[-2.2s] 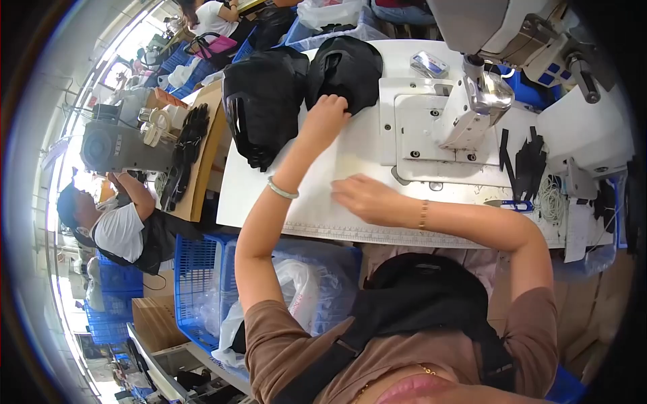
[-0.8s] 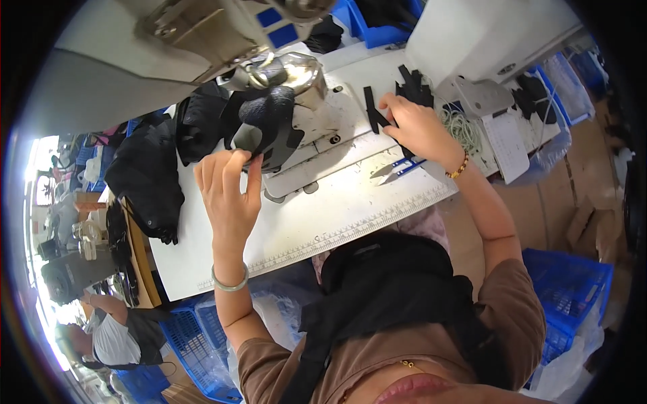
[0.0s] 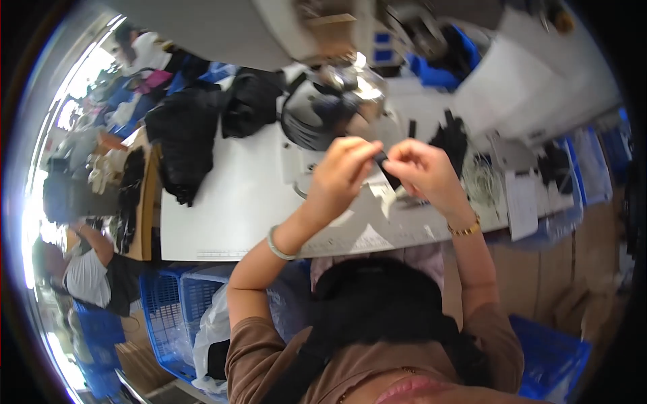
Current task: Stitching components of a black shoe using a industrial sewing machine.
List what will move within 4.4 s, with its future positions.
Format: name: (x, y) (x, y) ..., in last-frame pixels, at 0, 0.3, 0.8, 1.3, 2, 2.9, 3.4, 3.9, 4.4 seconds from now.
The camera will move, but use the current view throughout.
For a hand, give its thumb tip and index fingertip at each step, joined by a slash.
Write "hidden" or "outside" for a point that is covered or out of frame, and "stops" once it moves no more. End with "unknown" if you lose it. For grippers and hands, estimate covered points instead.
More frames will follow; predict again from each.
black shoe upper: (315, 114) (315, 114) (315, 114) (315, 114) (315, 114) (334, 140) (334, 137) (330, 139) (338, 141)
black webbing strip: (387, 170) (389, 168) (380, 172) (372, 174) (377, 168) (344, 106) (350, 105) (351, 107) (348, 111)
left hand: (370, 162)/(377, 144) (376, 167)/(382, 150) (370, 171)/(373, 161) (362, 169)/(367, 170) (360, 169)/(361, 173) (329, 106)/(328, 113) (333, 102)/(330, 115) (327, 100)/(326, 105) (335, 108)/(326, 118)
right hand: (389, 167)/(390, 165) (393, 164)/(394, 159) (389, 169)/(387, 163) (378, 168)/(378, 161) (387, 186)/(385, 163) (363, 145)/(362, 110) (365, 142)/(364, 111) (367, 142)/(351, 120) (368, 149)/(359, 118)

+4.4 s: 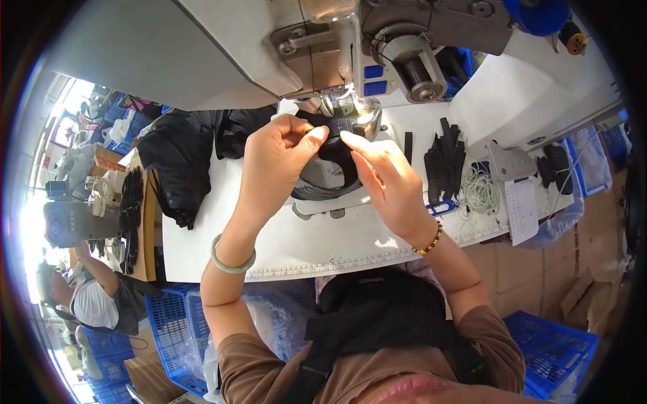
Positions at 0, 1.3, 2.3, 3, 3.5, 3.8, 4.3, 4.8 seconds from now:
black shoe upper: (330, 159) (329, 158) (338, 170) (332, 168) (328, 167) (322, 165) (323, 162) (332, 165)
left hand: (323, 129)/(314, 139) (323, 125)/(322, 133) (322, 125)/(322, 133) (329, 128)/(323, 133) (332, 129)/(327, 126) (331, 127)/(325, 126) (309, 132)/(318, 137) (327, 144)/(323, 155)
right hand: (359, 169)/(347, 139) (354, 162)/(376, 154) (346, 162)/(348, 160) (345, 163)/(343, 155) (344, 166)/(345, 152) (344, 174)/(347, 136) (343, 171)/(346, 136) (348, 171)/(362, 143)

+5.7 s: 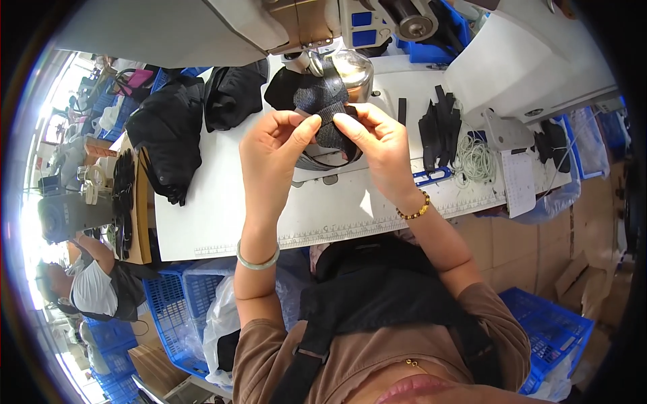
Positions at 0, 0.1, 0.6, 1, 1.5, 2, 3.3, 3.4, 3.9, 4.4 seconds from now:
black shoe upper: (318, 113) (319, 113) (319, 115) (320, 114) (319, 112) (320, 111) (325, 117) (324, 119) (322, 123) (324, 126)
black webbing strip: (330, 114) (331, 115) (317, 107) (330, 116) (329, 118) (335, 116) (339, 113) (339, 113) (331, 101) (327, 93)
left hand: (314, 121)/(309, 120) (315, 123)/(311, 122) (290, 114)/(302, 117) (310, 118)/(310, 122) (313, 119)/(308, 123) (324, 116)/(323, 120) (321, 112)/(326, 108) (321, 113)/(326, 108) (315, 101)/(316, 102) (308, 80)/(315, 81)
right hand: (342, 121)/(333, 113) (343, 125)/(334, 114) (344, 131)/(336, 109) (343, 132)/(337, 111) (343, 119)/(339, 111) (345, 115)/(341, 112) (352, 131)/(346, 115) (363, 127)/(356, 108) (361, 126)/(346, 117) (354, 117)/(340, 107)

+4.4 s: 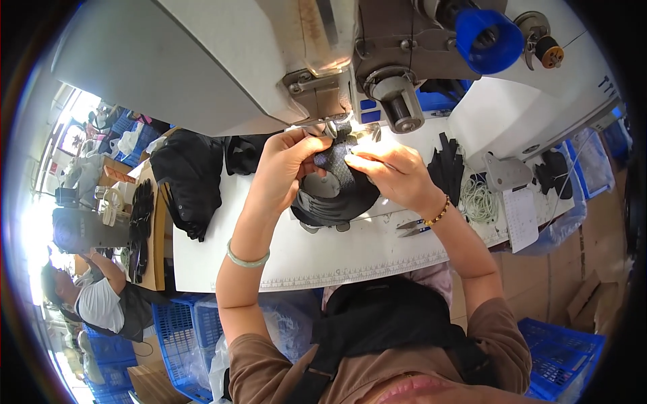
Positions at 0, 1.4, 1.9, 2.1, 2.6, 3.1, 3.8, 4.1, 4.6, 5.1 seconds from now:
black shoe upper: (336, 180) (333, 183) (331, 181) (329, 180) (332, 184) (330, 188) (252, 223) (256, 221) (260, 215) (263, 210)
black webbing strip: (339, 149) (340, 150) (334, 146) (332, 145) (336, 150) (340, 158) (254, 214) (267, 209) (284, 224) (291, 221)
left hand: (322, 137)/(328, 138) (321, 138)/(328, 138) (316, 130)/(324, 133) (316, 130)/(322, 134) (318, 135)/(325, 136) (316, 145)/(322, 144) (270, 258)/(288, 264) (272, 231)/(280, 226) (267, 221)/(276, 228) (268, 222)/(278, 225)
right hand: (362, 170)/(350, 163) (364, 175)/(350, 166) (365, 167)/(351, 155) (365, 166)/(349, 154) (363, 174)/(350, 167) (374, 169)/(358, 166) (268, 217)/(275, 208) (276, 213)/(270, 196) (310, 231)/(294, 231) (318, 230)/(300, 228)

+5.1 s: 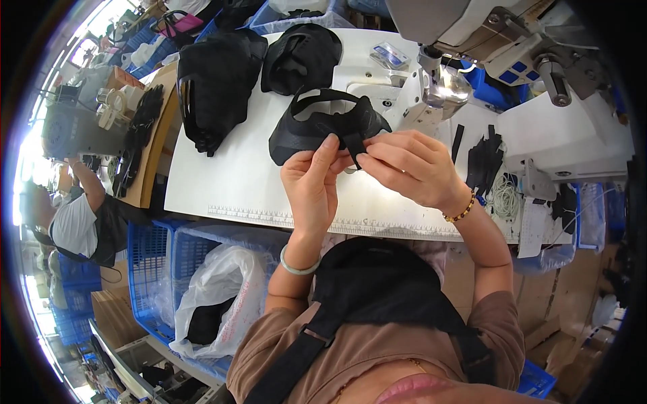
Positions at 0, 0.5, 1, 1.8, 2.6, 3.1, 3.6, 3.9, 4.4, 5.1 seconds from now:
black shoe upper: (326, 127) (325, 127) (334, 131) (323, 143) (317, 139) (322, 137) (325, 140) (321, 136) (290, 153) (219, 88)
black webbing strip: (355, 148) (353, 154) (353, 164) (320, 188) (331, 185) (343, 176) (353, 154) (352, 144) (302, 233) (212, 151)
left hand: (325, 143)/(336, 149) (329, 147)/(335, 146) (308, 168)/(330, 187) (331, 192)/(332, 188) (323, 179)/(339, 185) (339, 179)/(353, 173) (337, 186)/(359, 184) (313, 165)/(343, 159) (230, 147)/(237, 136) (179, 87)/(173, 87)
right hand: (380, 169)/(368, 159) (377, 175)/(361, 167) (358, 160)/(357, 151) (344, 189)/(338, 180) (353, 179)/(350, 171) (360, 152)/(348, 151) (361, 140)/(350, 143) (357, 127)/(350, 133) (317, 218)/(307, 211) (239, 163)/(231, 154)

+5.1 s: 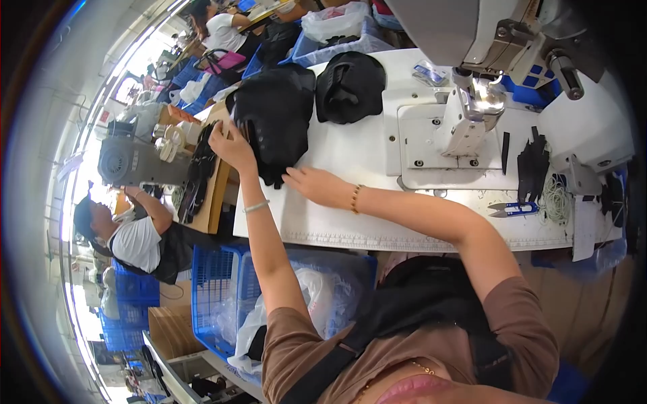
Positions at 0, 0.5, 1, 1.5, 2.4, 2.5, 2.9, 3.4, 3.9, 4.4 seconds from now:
black shoe upper: (350, 88) (350, 88) (350, 82) (317, 65) (467, 129) (466, 130) (459, 116) stops
black webbing strip: (505, 153) (505, 153) (505, 153) (505, 153) (505, 153) (505, 153) (501, 148) (492, 150) (506, 172) (503, 186)
left hand: (236, 121)/(230, 121) (361, 118)/(358, 101) (355, 115)/(352, 98) (325, 54)/(316, 54) (443, 78)/(444, 92) (441, 78)/(439, 90) (434, 143)/(440, 131) (461, 197)/(480, 189) (490, 172)/(509, 161) (490, 177)/(511, 168)
right hand: (304, 190)/(296, 181) (412, 200)/(400, 194) (422, 193)/(411, 188) (424, 180)/(417, 157) (477, 139)/(471, 136) (471, 148)/(466, 144) (501, 161)/(512, 152) (496, 174)/(499, 169) (516, 180)/(507, 177) (509, 194)/(507, 186)

